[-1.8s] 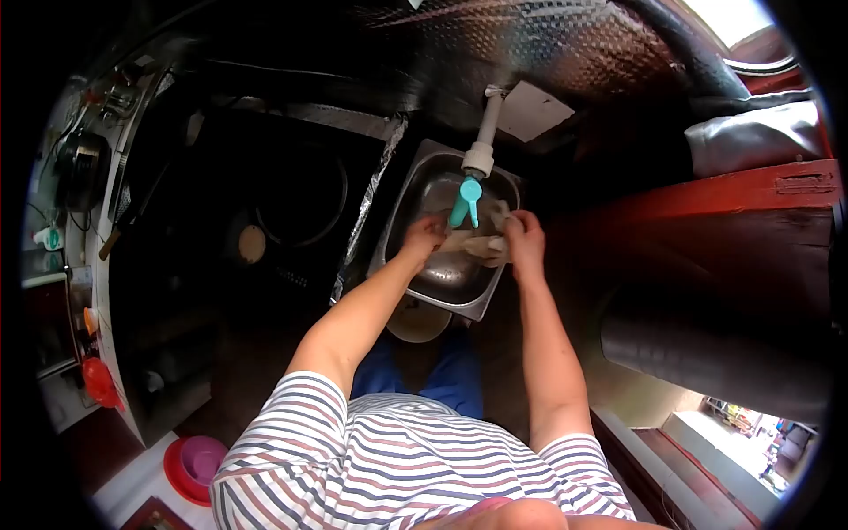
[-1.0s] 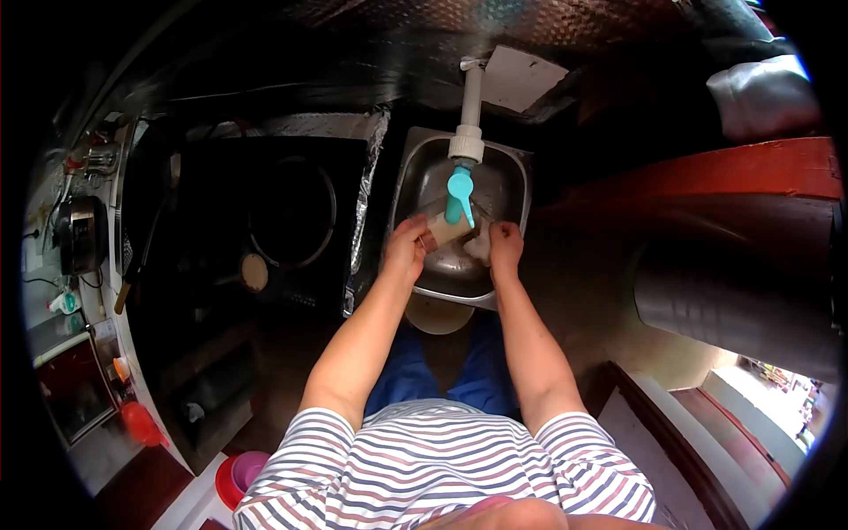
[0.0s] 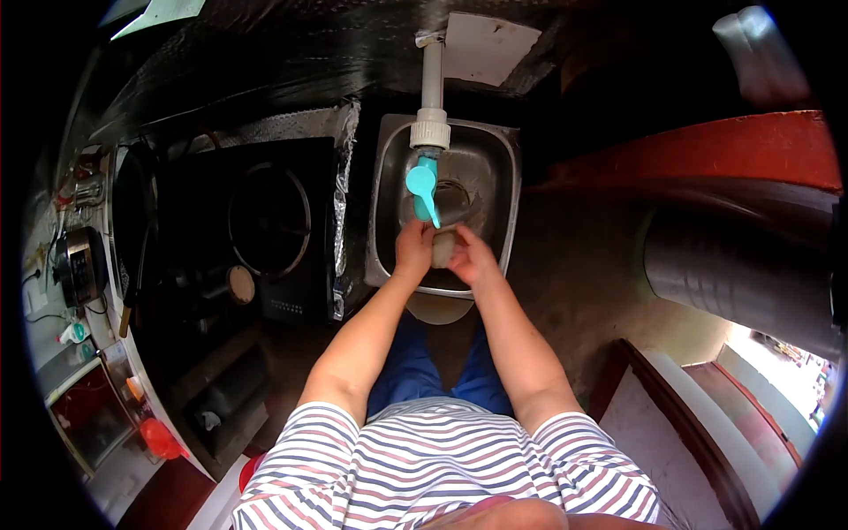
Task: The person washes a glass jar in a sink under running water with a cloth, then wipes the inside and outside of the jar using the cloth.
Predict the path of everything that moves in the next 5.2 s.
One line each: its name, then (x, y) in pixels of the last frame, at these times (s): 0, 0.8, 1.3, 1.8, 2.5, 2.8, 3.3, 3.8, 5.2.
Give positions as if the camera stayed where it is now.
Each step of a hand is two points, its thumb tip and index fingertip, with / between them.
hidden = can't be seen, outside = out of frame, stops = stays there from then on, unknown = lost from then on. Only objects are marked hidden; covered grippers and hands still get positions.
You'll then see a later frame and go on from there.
clear glass jar: (443, 244) (445, 226) (435, 225) (434, 225) (443, 224) (434, 228) (442, 232) (444, 217) (430, 234)
beige dishcloth: (449, 245) (454, 251) (453, 246) (465, 225) (475, 246) (470, 216) (458, 204) (465, 212) (463, 238)
left hand: (428, 227)/(428, 223) (423, 244)/(425, 227) (427, 207)/(400, 193) (396, 198)/(408, 199) (423, 201)/(410, 192) (434, 205)/(418, 190) (430, 214)/(423, 195) (441, 205)/(432, 210) (431, 256)/(413, 206)
right hand: (457, 223)/(445, 227) (464, 213)/(459, 207) (446, 228)/(458, 221) (455, 247)/(455, 233) (477, 246)/(474, 233) (451, 240)/(442, 221) (459, 207)/(456, 194) (439, 235)/(464, 203) (444, 218)/(443, 212)

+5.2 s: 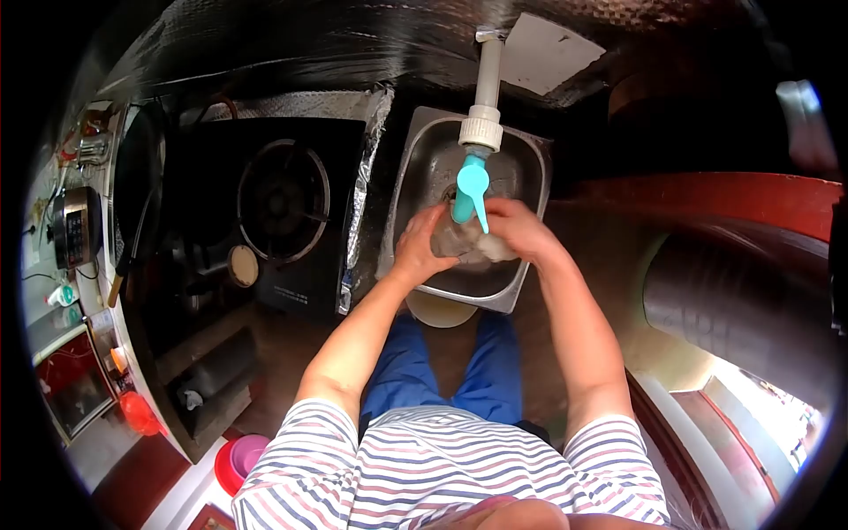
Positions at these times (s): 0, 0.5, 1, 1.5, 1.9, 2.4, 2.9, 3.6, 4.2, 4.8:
clear glass jar: (456, 236) (459, 234) (458, 231) (455, 225) (455, 208) (451, 217) (453, 223) (453, 221) (448, 212) (449, 209)
beige dishcloth: (492, 245) (477, 234) (484, 233) (462, 233) (463, 217) (469, 255) (464, 243) (456, 239) (450, 240) (457, 228)
left hand: (454, 259)/(442, 205) (459, 261)/(442, 208) (454, 256)/(443, 205) (443, 241)/(460, 196) (455, 226)/(443, 175) (429, 194)/(437, 194) (434, 191)/(437, 194) (436, 190)/(440, 193) (417, 192)/(435, 196) (457, 200)/(431, 193)
right hand: (476, 222)/(473, 215) (503, 211)/(499, 187) (489, 225)/(487, 200) (459, 258)/(451, 228) (468, 236)/(469, 219) (484, 229)/(474, 210) (465, 250)/(456, 242) (468, 250)/(451, 237) (475, 206)/(464, 194) (452, 240)/(451, 233)

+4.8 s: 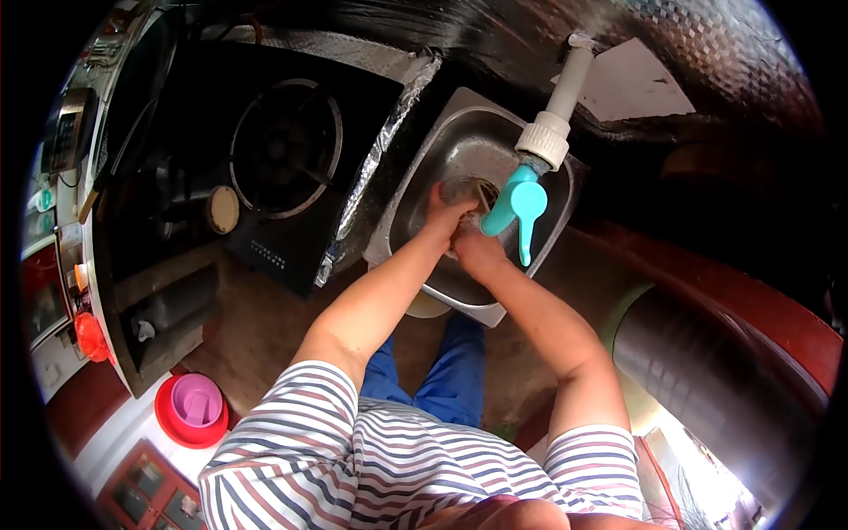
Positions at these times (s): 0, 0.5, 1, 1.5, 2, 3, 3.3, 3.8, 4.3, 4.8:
clear glass jar: (462, 205) (460, 202) (465, 203) (471, 208) (468, 212) (469, 235) (469, 219) (464, 224) (469, 240) (472, 237)
beige dishcloth: (465, 227) (454, 233) (464, 226) (473, 213) (465, 240) (466, 239) (479, 242) (465, 227) (462, 259) (466, 255)
left hand: (475, 199)/(447, 182) (443, 174)/(459, 179) (442, 169)/(446, 174) (458, 180)/(457, 180) (454, 183)/(463, 179) (471, 202)/(468, 208) (463, 200)/(471, 186) (463, 199)/(461, 208) (464, 201)/(467, 212) (471, 204)/(473, 195)
right hand: (457, 238)/(456, 230) (461, 218)/(461, 192) (450, 218)/(442, 204) (450, 214)/(452, 200) (463, 221)/(464, 202) (449, 235)/(449, 228) (483, 228)/(481, 217) (465, 246)/(455, 235) (458, 251)/(445, 235) (458, 236)/(455, 221)

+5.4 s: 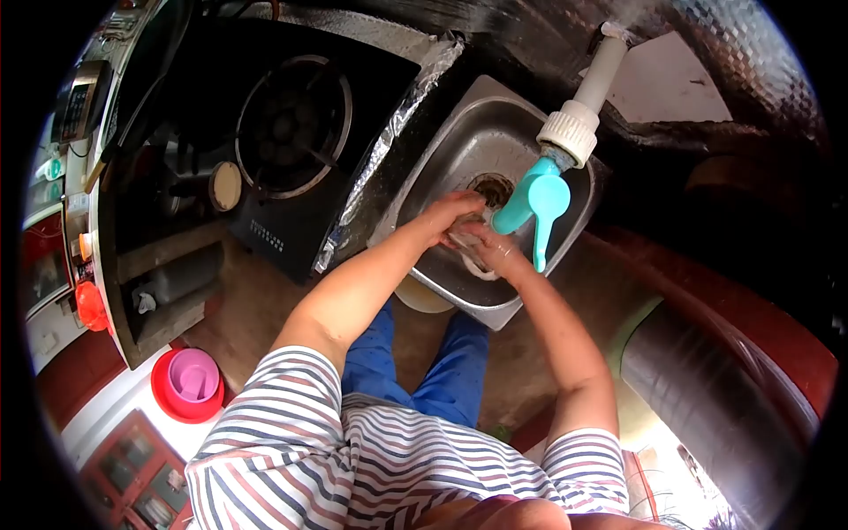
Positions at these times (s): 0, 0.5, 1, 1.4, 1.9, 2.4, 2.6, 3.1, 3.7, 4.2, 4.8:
clear glass jar: (478, 237) (477, 215) (476, 217) (476, 220) (472, 213) (472, 219) (472, 208) (460, 240) (461, 214) (471, 224) (468, 224)
beige dishcloth: (476, 257) (516, 256) (512, 255) (475, 244) (482, 218) (477, 224) (476, 216) (456, 242) (558, 239) (510, 192) (510, 192)
left hand: (481, 198)/(482, 192) (459, 186)/(444, 170) (461, 190)/(450, 181) (472, 191)/(473, 169) (453, 196)/(458, 206) (458, 187)/(466, 194) (459, 183)/(463, 198) (446, 204)/(455, 223) (437, 185)/(444, 202) (444, 188)/(475, 200) (463, 202)/(476, 203)
right hand: (470, 244)/(459, 224) (522, 245)/(519, 226) (520, 238)/(522, 218) (465, 275)/(467, 233) (487, 244)/(481, 234) (487, 245)/(476, 227) (487, 235)/(482, 209) (491, 264)/(473, 253) (550, 237)/(564, 219) (482, 260)/(509, 196) (469, 256)/(491, 199)

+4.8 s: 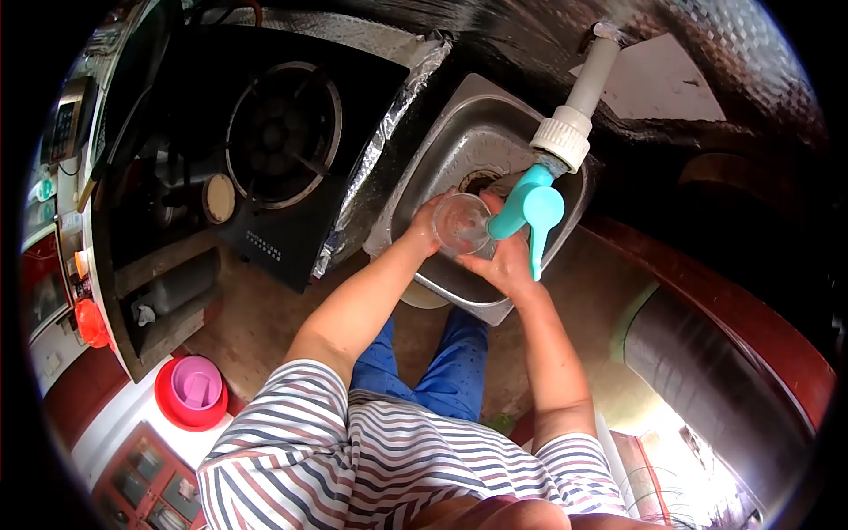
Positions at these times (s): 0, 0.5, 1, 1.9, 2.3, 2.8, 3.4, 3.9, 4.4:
clear glass jar: (462, 224) (462, 221) (472, 213) (471, 245) (470, 257) (484, 202) (468, 215) (461, 222) (454, 226)
beige dishcloth: (504, 187) (504, 187) (504, 187) (504, 187) (504, 187) (504, 187) (535, 185) (497, 234) (502, 222)
left hand: (457, 201)/(469, 201) (438, 205)/(455, 203) (451, 196)/(468, 194) (457, 210)/(458, 254) (462, 220)/(463, 243) (478, 229)/(474, 204) (460, 240)/(456, 189) (462, 234)/(453, 189) (439, 249)/(434, 203)
right hand: (465, 257)/(485, 200) (450, 247)/(483, 201) (462, 230)/(482, 197) (477, 212)/(475, 226) (482, 222)/(484, 246) (487, 234)/(497, 213) (515, 205)/(536, 179) (496, 221)/(504, 200) (512, 222)/(517, 207)

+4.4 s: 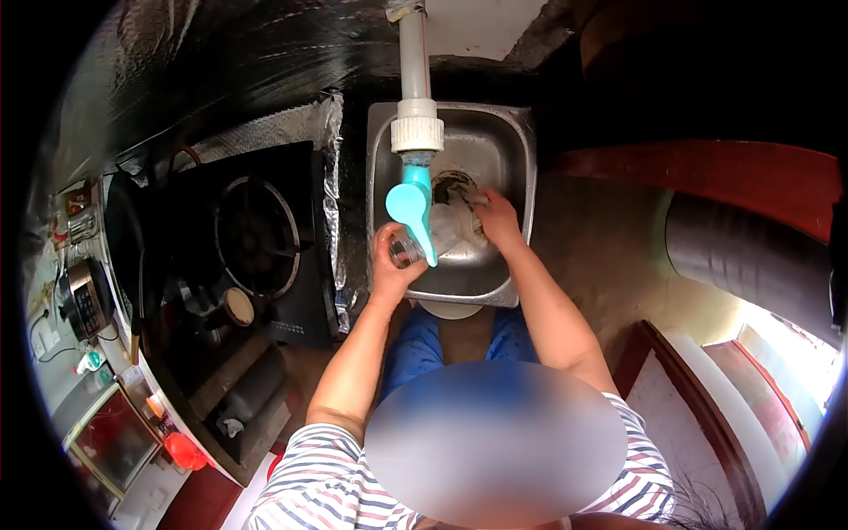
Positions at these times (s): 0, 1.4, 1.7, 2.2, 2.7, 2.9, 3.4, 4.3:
clear glass jar: (427, 238) (456, 220) (453, 217) (457, 221) (451, 230) (448, 237) stops
beige dishcloth: (465, 213) (472, 212) (466, 209) (466, 204) (473, 230) (450, 251) (451, 240) (454, 227)
left hand: (423, 264)/(400, 229) (455, 235)/(442, 190) (450, 234)/(439, 188) (460, 252)/(437, 194) (460, 249)/(438, 206) (460, 244)/(437, 201) (445, 255)/(426, 207) (447, 252)/(433, 216)
right hand: (479, 207)/(480, 191) (472, 190)/(468, 194) (467, 184)/(457, 190) (459, 203)/(457, 198) (481, 220)/(479, 201) (457, 241)/(449, 225) (478, 206)/(470, 194) (486, 230)/(476, 206)

